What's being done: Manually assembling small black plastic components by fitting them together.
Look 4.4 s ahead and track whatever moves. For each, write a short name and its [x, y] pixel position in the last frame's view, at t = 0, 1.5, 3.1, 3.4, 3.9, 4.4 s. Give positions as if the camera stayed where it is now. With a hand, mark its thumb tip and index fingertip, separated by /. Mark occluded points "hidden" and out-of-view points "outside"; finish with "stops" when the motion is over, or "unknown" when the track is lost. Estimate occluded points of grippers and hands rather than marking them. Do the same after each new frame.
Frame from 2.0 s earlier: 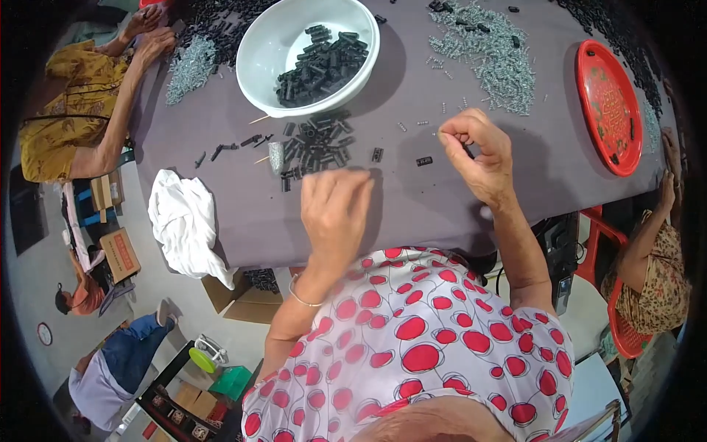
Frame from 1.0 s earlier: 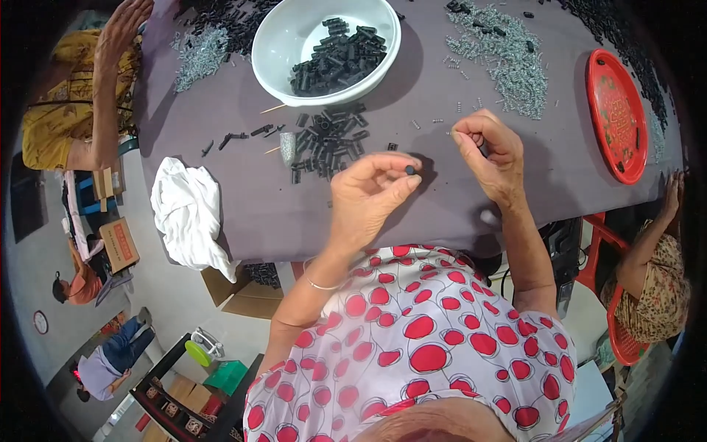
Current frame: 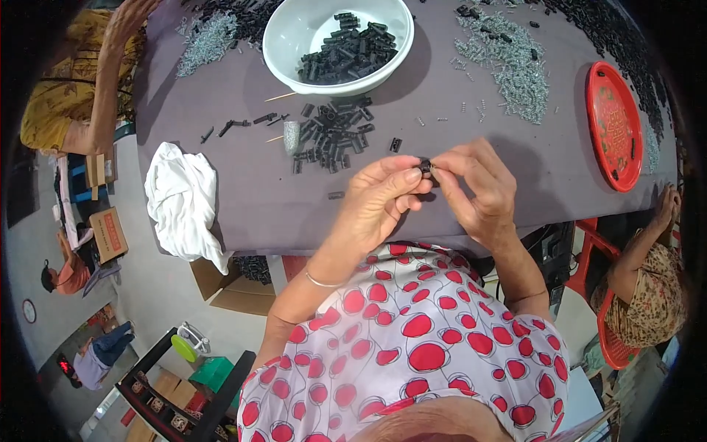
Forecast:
small black plastic shell: [425, 166] [415, 219] [416, 169] [417, 166] [415, 184] [401, 167]
handful of black plastic pieces: hidden outside [422, 15] [426, 77] [437, 122] [446, 131]
left hand: [404, 172]/[412, 161] [407, 224]/[414, 217] [409, 176]/[414, 165] [410, 172]/[416, 165] [408, 192]/[413, 182] [393, 176]/[399, 168]
right hand: [441, 172]/[443, 164] [450, 104]/[447, 94] [393, 29]/[393, 18] [421, 81]/[414, 68] [444, 157]/[426, 143] [423, 108]/[416, 95]

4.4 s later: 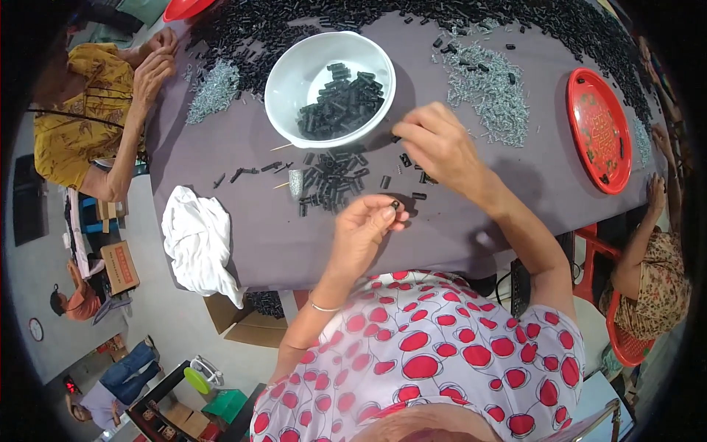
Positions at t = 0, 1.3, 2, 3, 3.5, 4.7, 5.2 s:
small black plastic shell: [395, 204] [410, 207] [414, 206] [415, 201] [411, 206] [330, 114] hidden
small black plastic shell: [397, 138] [416, 203] [416, 204] [417, 200] [413, 206] [332, 114] hidden
left hand: [388, 213]/[394, 205] [402, 210]/[406, 203] [402, 209]/[412, 205] [406, 206]/[416, 202] [394, 205]/[408, 203] [325, 127]/[317, 117] [394, 201]/[391, 189]
right hand: [412, 147]/[404, 136] [423, 204]/[423, 194] [418, 217]/[418, 197] [413, 215]/[419, 190] [415, 213]/[415, 190] [432, 161]/[435, 155] [427, 184]/[428, 175]

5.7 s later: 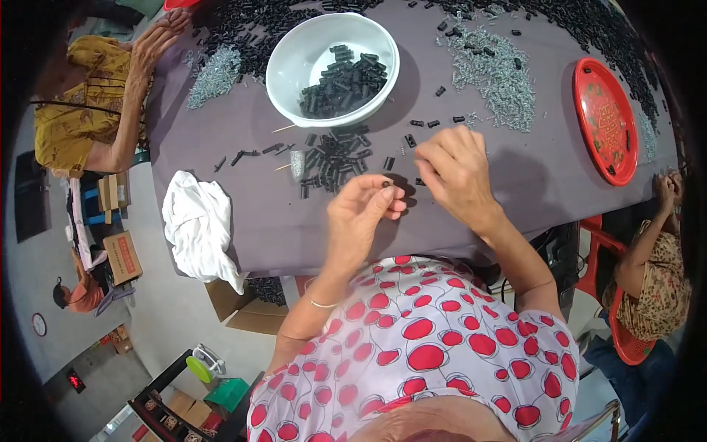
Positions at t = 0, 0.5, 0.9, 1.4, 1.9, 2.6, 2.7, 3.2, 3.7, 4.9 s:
small black plastic shell: [387, 185] [392, 187] [400, 186] [401, 193] [404, 198] [401, 204] [400, 201] [392, 194] [400, 181] [411, 187]
small black plastic shell: hidden hidden hidden hidden [433, 154] [413, 151] [414, 151] [396, 164] [418, 151] [417, 180]
left hand: [386, 187]/[389, 182] [387, 191]/[388, 182] [395, 195]/[395, 184] [393, 197]/[400, 190] [397, 203]/[402, 195] [394, 206]/[398, 198] [395, 207]/[399, 198] [385, 198]/[389, 191] [391, 187]/[394, 179] [402, 195]/[406, 185]
right hand: [422, 165]/[422, 157] [413, 158]/[414, 156] [417, 195]/[417, 185] [420, 210]/[414, 187] [429, 155]/[434, 149] [421, 157]/[419, 149] [419, 157]/[419, 149] [405, 167]/[400, 159] [423, 158]/[421, 146] [427, 182]/[424, 173]

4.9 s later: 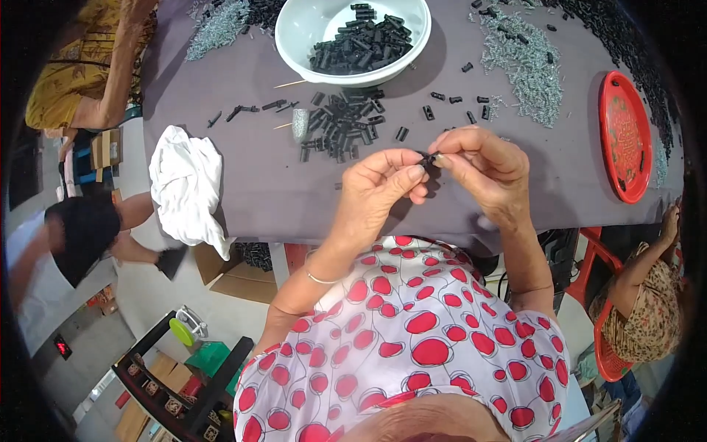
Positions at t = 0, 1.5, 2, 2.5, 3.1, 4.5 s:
left hand: [414, 171]/[419, 160] [415, 164]/[434, 162] [419, 161]/[430, 159] [420, 162]/[425, 165] [404, 160]/[421, 166] [421, 164]/[425, 155]
right hand: [443, 160]/[443, 150] [432, 175]/[436, 147] [425, 175]/[431, 146] [423, 178]/[429, 152] [425, 175]/[435, 156] [469, 153]/[475, 134]

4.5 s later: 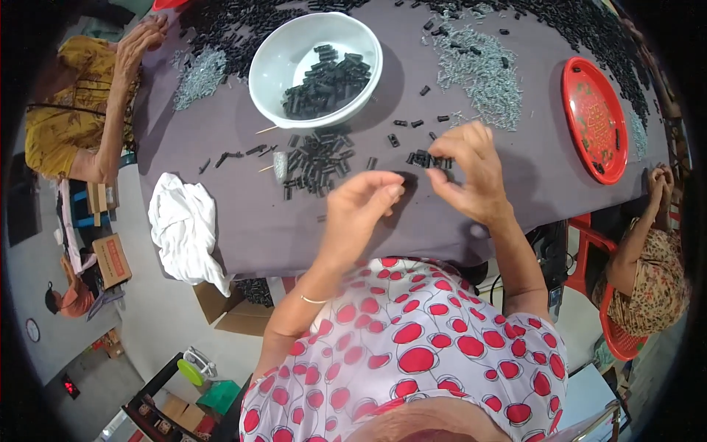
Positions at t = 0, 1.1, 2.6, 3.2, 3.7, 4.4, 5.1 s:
small black plastic shell: [402, 183] [398, 206] [403, 198] [378, 203] [385, 205] [385, 202] [402, 194]
small black plastic shell: hidden hidden hidden hidden [415, 163] [407, 172] [411, 187]
left hand: [392, 190]/[395, 181] [389, 202]/[396, 192] [399, 204]/[397, 199] [369, 205]/[379, 200] [375, 207]/[384, 202] [375, 204]/[384, 199] [390, 197]/[398, 194]
right hand: [436, 171]/[437, 153] [406, 211]/[407, 197] [424, 206]/[422, 196] [445, 182]/[442, 165] [420, 173]/[417, 153] [412, 181]/[409, 167] [424, 191]/[422, 182]

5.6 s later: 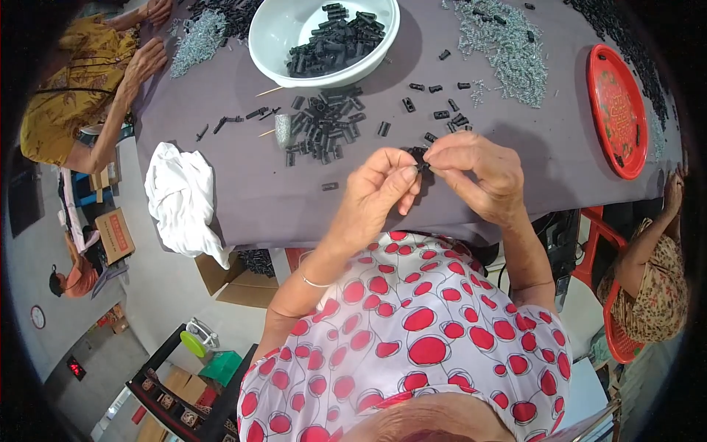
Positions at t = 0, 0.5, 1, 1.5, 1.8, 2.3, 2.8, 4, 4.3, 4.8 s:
small black plastic shell: [421, 167] [417, 165] [421, 166] [424, 161] [417, 152] [417, 160] [415, 168] hidden hidden hidden
small black plastic shell: [426, 165] [419, 164] [423, 163] [425, 160] [419, 152] [419, 160] [418, 168] hidden hidden hidden
small black plastic shell: hidden hidden hidden hidden hidden hidden hidden [418, 151] [404, 177] [388, 146]
left hand: [408, 167]/[415, 170] [405, 164]/[413, 171] [403, 164]/[423, 161] [413, 163]/[426, 160] [409, 157]/[418, 157] [390, 152]/[408, 154] [403, 166]/[413, 174] [393, 167]/[392, 152] [399, 188]/[395, 174] [384, 159]/[385, 150]
right hand: [439, 170]/[439, 162] [430, 167]/[428, 160] [421, 174]/[428, 147] [418, 175]/[425, 145] [419, 171]/[422, 141] [418, 169]/[425, 143] [417, 176]/[424, 168] [457, 99]/[460, 94] [421, 125]/[419, 112] [407, 150]/[408, 137]

